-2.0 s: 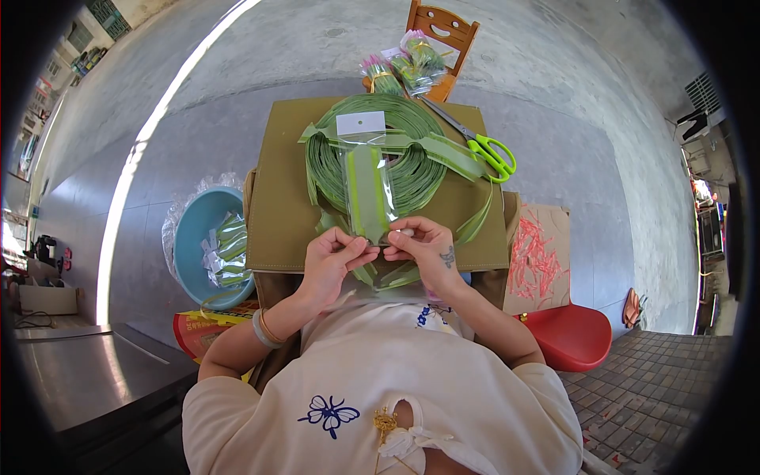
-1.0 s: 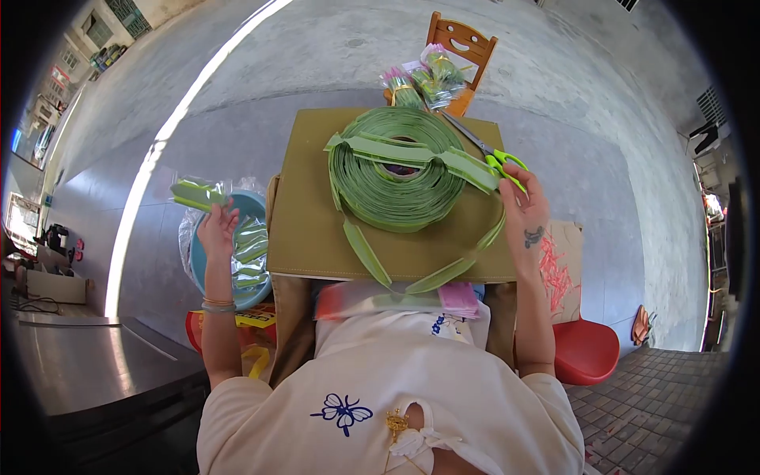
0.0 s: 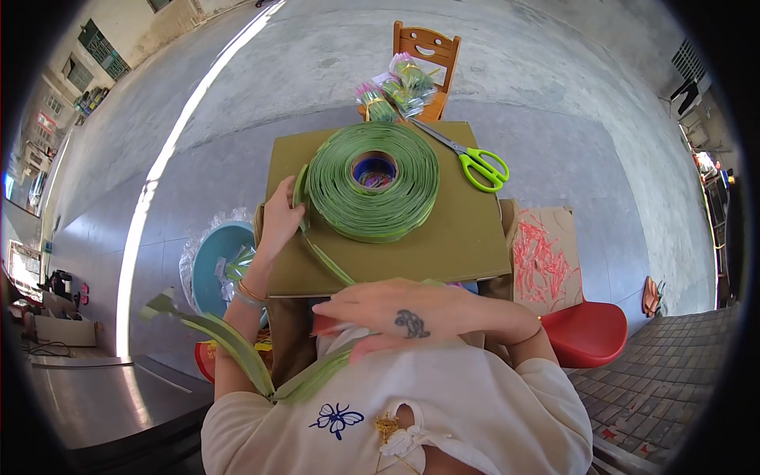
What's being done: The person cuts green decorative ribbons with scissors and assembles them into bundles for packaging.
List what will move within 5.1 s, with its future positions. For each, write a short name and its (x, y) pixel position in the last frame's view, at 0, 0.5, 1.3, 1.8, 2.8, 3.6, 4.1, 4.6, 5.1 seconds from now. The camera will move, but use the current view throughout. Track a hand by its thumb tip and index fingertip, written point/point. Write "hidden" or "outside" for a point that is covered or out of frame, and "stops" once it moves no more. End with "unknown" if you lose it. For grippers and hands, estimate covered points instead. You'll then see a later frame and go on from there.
green-handled scissors: (464, 154) (461, 153) (492, 135) (399, 218) (373, 237) (465, 173) (460, 177) stops
length of green pull-bow ribbon: (279, 386) (268, 312) (272, 261) (246, 243) (291, 245) (176, 286) (475, 117) (382, 194) (451, 127)
left hand: (306, 207)/(293, 178) (237, 303)/(235, 300) (277, 203)/(269, 200) (239, 170)/(247, 175) (304, 189)/(311, 197) (24, 180)/(43, 151) (468, 121)/(466, 124) (446, 155)/(457, 141) (447, 117)/(445, 99)
right hand: (352, 353)/(327, 310) (470, 167)/(475, 155) (493, 158)/(490, 158) (433, 232)/(403, 260) (389, 255)/(389, 274) (474, 188)/(486, 182) (524, 81)/(506, 76) (415, 162)/(391, 160) (485, 88)/(449, 76)

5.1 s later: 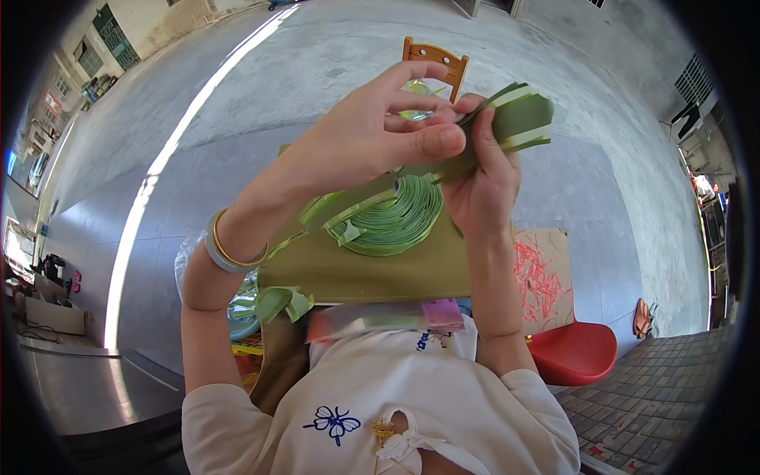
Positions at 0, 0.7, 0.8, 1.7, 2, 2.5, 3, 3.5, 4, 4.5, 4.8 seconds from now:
length of green pull-bow ribbon: (457, 148) (409, 174) (405, 161) (458, 148) (413, 153) (479, 158) (472, 179) (406, 210) (400, 211) (384, 195) (398, 239)
left hand: (457, 141)/(455, 123) (414, 160)/(411, 146) (438, 120)/(431, 112) (371, 206)/(377, 196) (432, 100)/(426, 101) (386, 263)/(395, 259) (357, 255)/(366, 236) (404, 144)/(402, 138) (389, 159)/(390, 150) (395, 171)/(391, 164) (377, 205)/(394, 169)
right hand: (493, 115)/(461, 101) (486, 110)/(439, 105) (484, 115)/(414, 94) (516, 108)/(494, 100) (484, 115)/(387, 119) (521, 105)/(513, 99) (508, 127)/(488, 131) (437, 158)/(373, 171) (383, 225)/(364, 223) (399, 203)/(406, 165) (399, 210)/(391, 197)

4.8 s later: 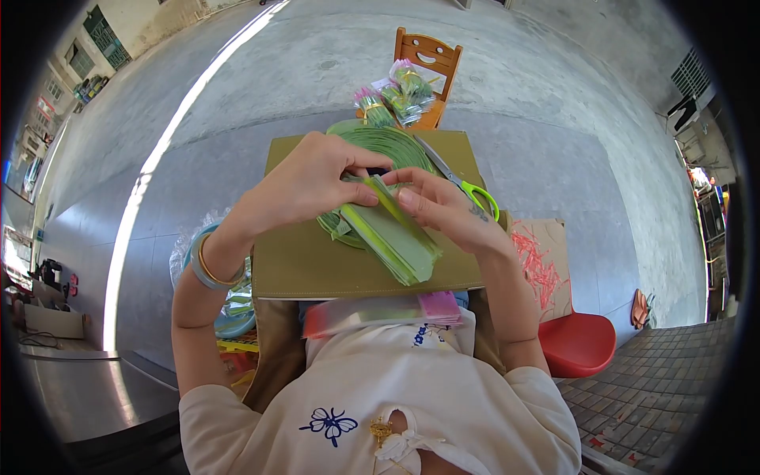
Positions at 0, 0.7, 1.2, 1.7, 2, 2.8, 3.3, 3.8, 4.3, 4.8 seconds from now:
length of green pull-bow ribbon: (392, 232) (418, 191) (424, 194) (436, 162) (437, 163) (370, 202) (451, 163) (397, 204) (423, 148) (372, 216)
clear plastic bag with white header: hidden hidden hidden hidden hidden hidden hidden (365, 182) (380, 168) (351, 161)
left hand: (369, 197)/(386, 159) (373, 237)/(406, 230) (391, 225)/(392, 220) (403, 217)/(387, 197) (393, 206)/(392, 206) (353, 172)/(350, 150) (388, 328)/(383, 320) (349, 160)/(357, 165) (346, 207)/(360, 175) (337, 174)/(331, 151)
right hand: (392, 202)/(384, 188) (424, 173)/(388, 181) (435, 171)/(394, 167) (428, 161)/(406, 157) (433, 162)/(407, 155) (381, 210)/(379, 221) (454, 163)/(432, 176) (403, 207)/(382, 201) (421, 142)/(406, 150) (380, 221)/(378, 245)

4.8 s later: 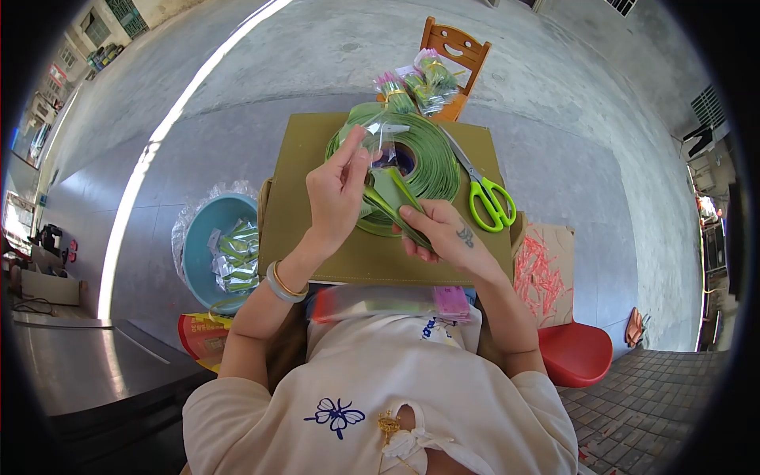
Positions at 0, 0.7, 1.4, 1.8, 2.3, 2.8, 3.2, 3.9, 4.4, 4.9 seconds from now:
length of green pull-bow ribbon: (397, 202) (411, 190) (401, 182) (392, 182) (388, 172) (387, 171) (380, 168) (371, 166) (374, 163) (389, 177)
clear plastic bag with white header: (380, 142) (395, 151) (392, 154) (381, 162) (381, 163) (382, 166) (376, 163) (371, 166) (374, 163) (391, 180)
left hand: (364, 155)/(360, 130) (382, 196)/(408, 182) (386, 205)/(412, 192) (375, 200)/(396, 185) (390, 202)/(407, 185) (414, 241)/(400, 180) (411, 235)/(388, 179) (394, 219)/(364, 179) (394, 222)/(364, 181) (396, 238)/(366, 192)
right hand: (405, 208)/(400, 233) (409, 191)/(401, 210) (417, 202)/(401, 221) (416, 205)/(396, 225) (418, 216)/(416, 194) (403, 242)/(411, 199) (385, 258)/(402, 193) (417, 234)/(420, 223) (412, 229)/(417, 226) (564, 216)/(566, 218)

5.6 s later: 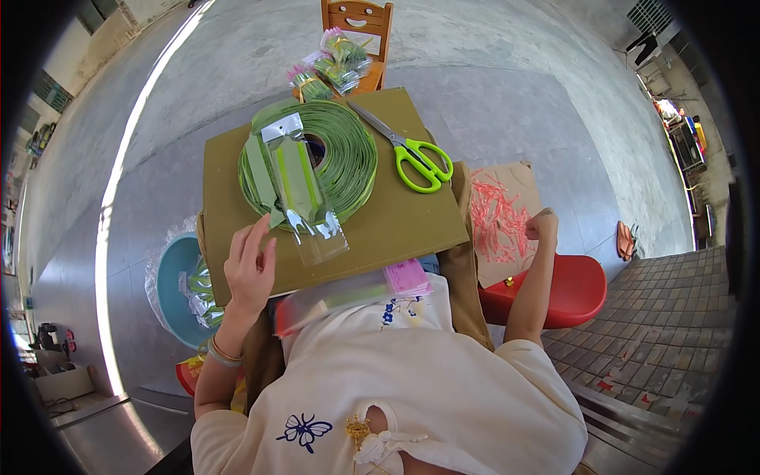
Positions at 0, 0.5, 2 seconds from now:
length of green pull-bow ribbon: (297, 176) (297, 176) (306, 194)
clear plastic bag with white header: (299, 184) (299, 184) (309, 201)
left hand: (269, 240)/(265, 217) (286, 236)/(289, 213) (313, 253)/(303, 249)
right hand: (529, 225)/(531, 225) (516, 220)/(520, 230) (342, 242)/(341, 232)

